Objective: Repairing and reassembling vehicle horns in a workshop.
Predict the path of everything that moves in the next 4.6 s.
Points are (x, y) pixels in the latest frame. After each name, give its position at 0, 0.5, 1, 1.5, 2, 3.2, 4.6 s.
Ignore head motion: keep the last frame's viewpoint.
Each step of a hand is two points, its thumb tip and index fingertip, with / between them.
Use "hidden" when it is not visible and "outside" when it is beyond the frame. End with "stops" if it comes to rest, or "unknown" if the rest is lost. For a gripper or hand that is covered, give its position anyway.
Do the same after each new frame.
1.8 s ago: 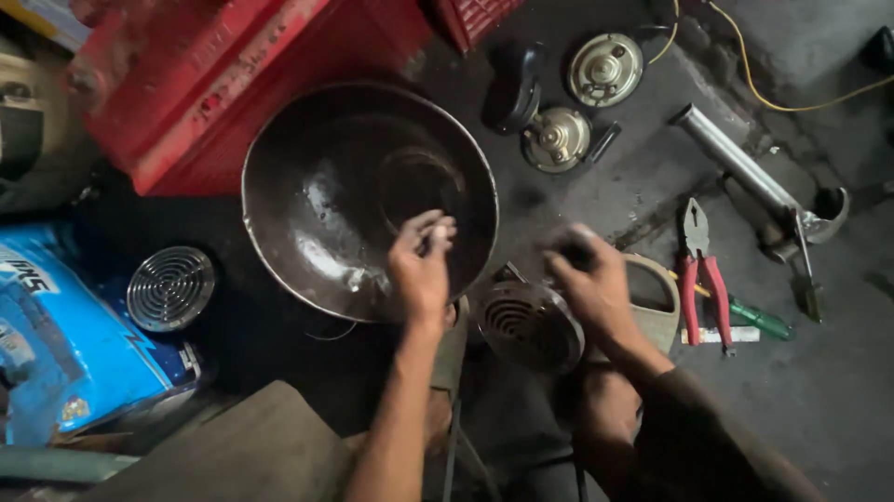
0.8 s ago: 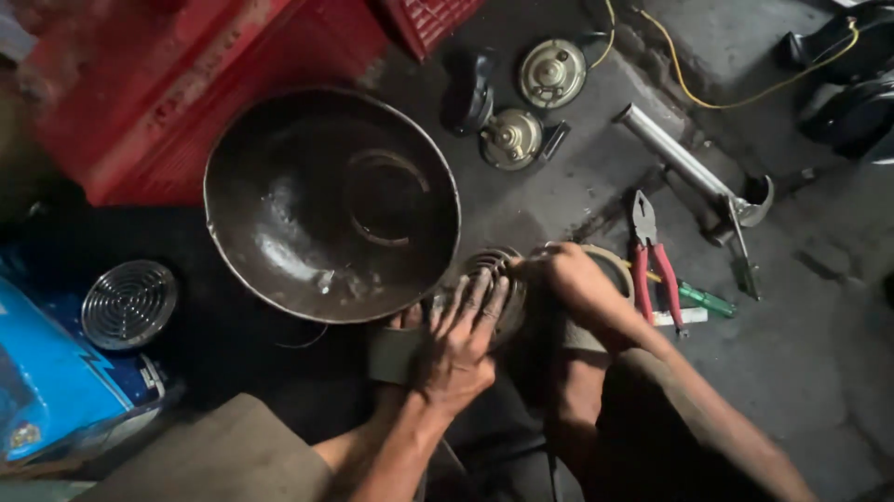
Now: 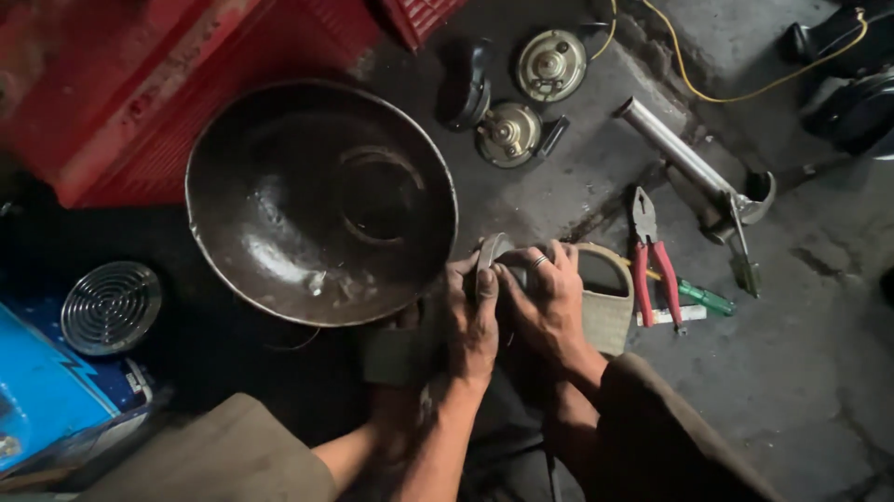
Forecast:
round horn with chrome grille: (496, 286) (496, 285) (498, 287) (515, 264) (518, 237) (502, 282) (497, 266)
left hand: (486, 275)/(484, 257) (496, 272)/(490, 276) (488, 274)/(484, 276) (527, 207)/(513, 211) (536, 163)/(534, 187) (502, 235)/(493, 233) (487, 184)/(500, 206)
right hand: (501, 273)/(508, 256) (502, 274)/(509, 253) (500, 278)/(508, 260) (530, 231)/(540, 222) (536, 193)/(550, 187) (547, 256)/(551, 241) (506, 222)/(518, 220)

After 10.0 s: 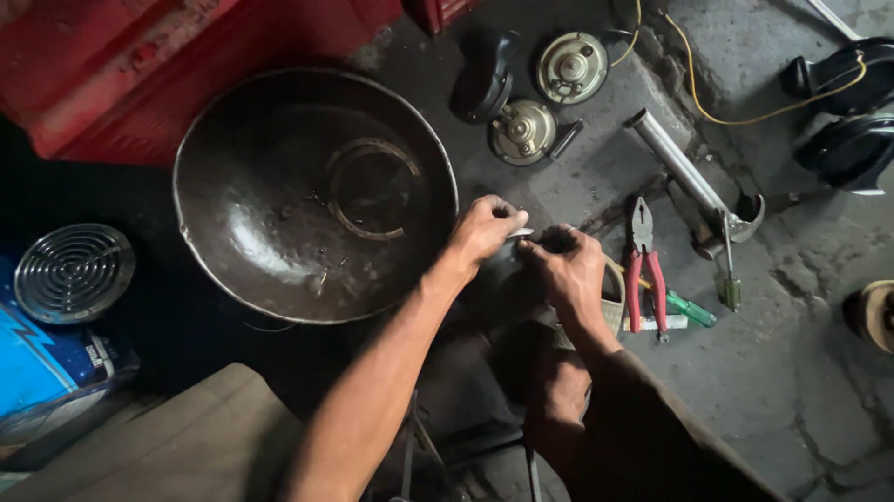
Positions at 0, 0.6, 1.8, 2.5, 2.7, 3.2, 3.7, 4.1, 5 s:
left hand: (525, 214)/(515, 219) (525, 217)/(511, 232) (527, 218)/(508, 228) (525, 217)/(509, 232) (526, 218)/(507, 231) (526, 218)/(508, 235) (526, 217)/(510, 232) (525, 219)/(511, 233) (519, 234)/(513, 227)
right hand: (523, 244)/(537, 244) (524, 248)/(531, 236) (525, 246)/(537, 240) (530, 239)/(545, 245) (528, 245)/(541, 238) (528, 244)/(540, 241) (531, 245)/(541, 238) (526, 247)/(537, 245) (433, 185)/(423, 124)

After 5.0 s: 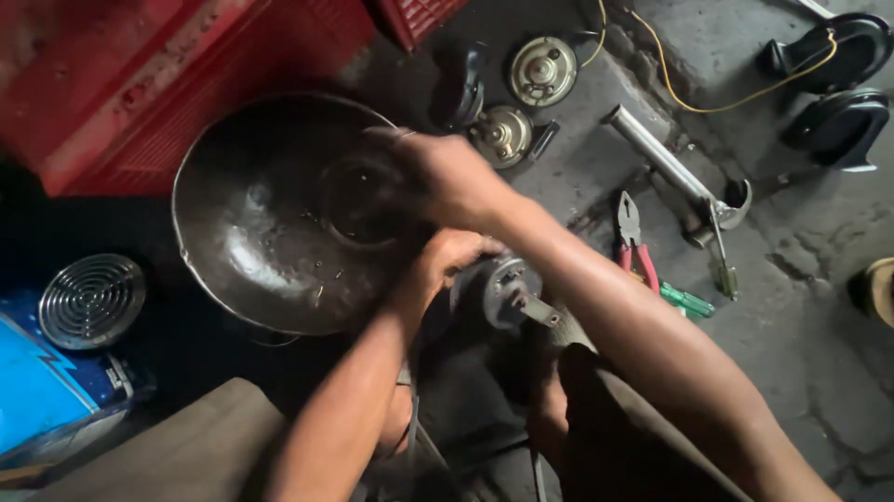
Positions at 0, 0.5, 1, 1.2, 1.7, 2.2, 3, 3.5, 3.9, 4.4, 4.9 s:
round horn with chrome grille: (500, 293) (501, 297) (499, 298) (511, 299) (516, 306) (536, 302) (507, 303) (522, 269) (518, 273) stops
green-handled screwdriver with yellow shaft: (665, 290) (665, 290) (665, 290) (665, 290) (665, 290) (675, 289) (691, 331) (701, 362) (617, 293) (620, 282) (628, 264)
left hand: (498, 236)/(492, 230) (494, 253)/(499, 240) (466, 266)/(463, 268) (487, 277)/(471, 268) (502, 273)/(492, 274) (492, 271)/(496, 275) (482, 275)/(484, 258) (546, 235)/(530, 220) (533, 239)/(509, 225) stops
right hand: (389, 196)/(376, 140) (501, 360)/(508, 266) (538, 326)/(524, 256) (546, 291)/(525, 240) (551, 272)/(531, 258) (675, 298)/(692, 274) (706, 357)/(718, 333) (726, 375)/(719, 351) (638, 306)/(644, 284) (640, 305)/(638, 262) (661, 286)/(644, 244)

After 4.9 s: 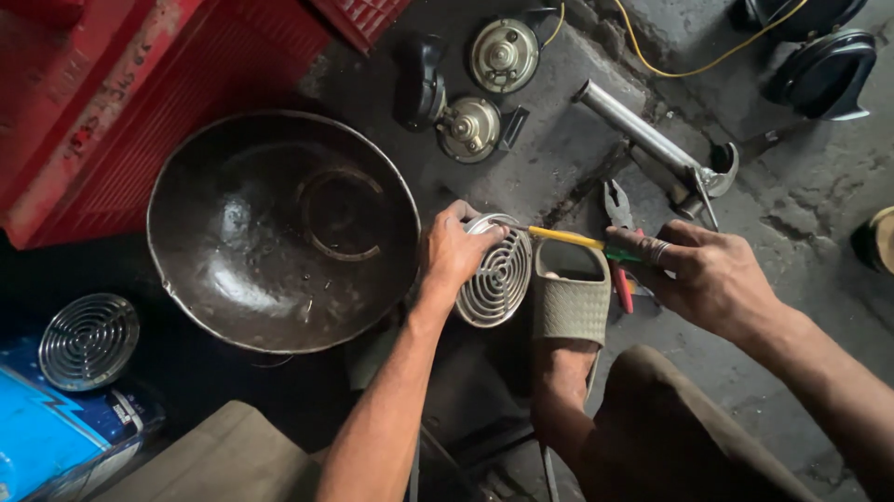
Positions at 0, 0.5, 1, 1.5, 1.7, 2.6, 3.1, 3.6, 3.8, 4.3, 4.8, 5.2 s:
green-handled screwdriver with yellow shaft: (612, 250) (612, 250) (613, 232) (614, 224) (606, 213) (626, 218) (617, 234) (613, 240) (618, 240) (614, 255) (607, 294) (620, 276)
left hand: (504, 231)/(478, 228) (506, 232)/(480, 226) (505, 231)/(480, 227) (504, 231)/(480, 227) (507, 230)/(482, 225) (488, 220)/(492, 220) (490, 227)/(489, 226) (490, 227)/(489, 224) (491, 224)/(489, 224) (486, 224)/(488, 227) (474, 205)/(483, 213) (472, 202)/(480, 208)
right hand: (637, 277)/(611, 236) (635, 275)/(611, 233) (638, 231)/(635, 244) (646, 216)/(639, 210) (634, 235)/(609, 206) (649, 217)/(640, 188) (654, 229)/(657, 212) (649, 245)/(647, 218) (652, 260)/(636, 238) (642, 247)/(637, 235) (635, 286)/(626, 276) (645, 264)/(644, 259)

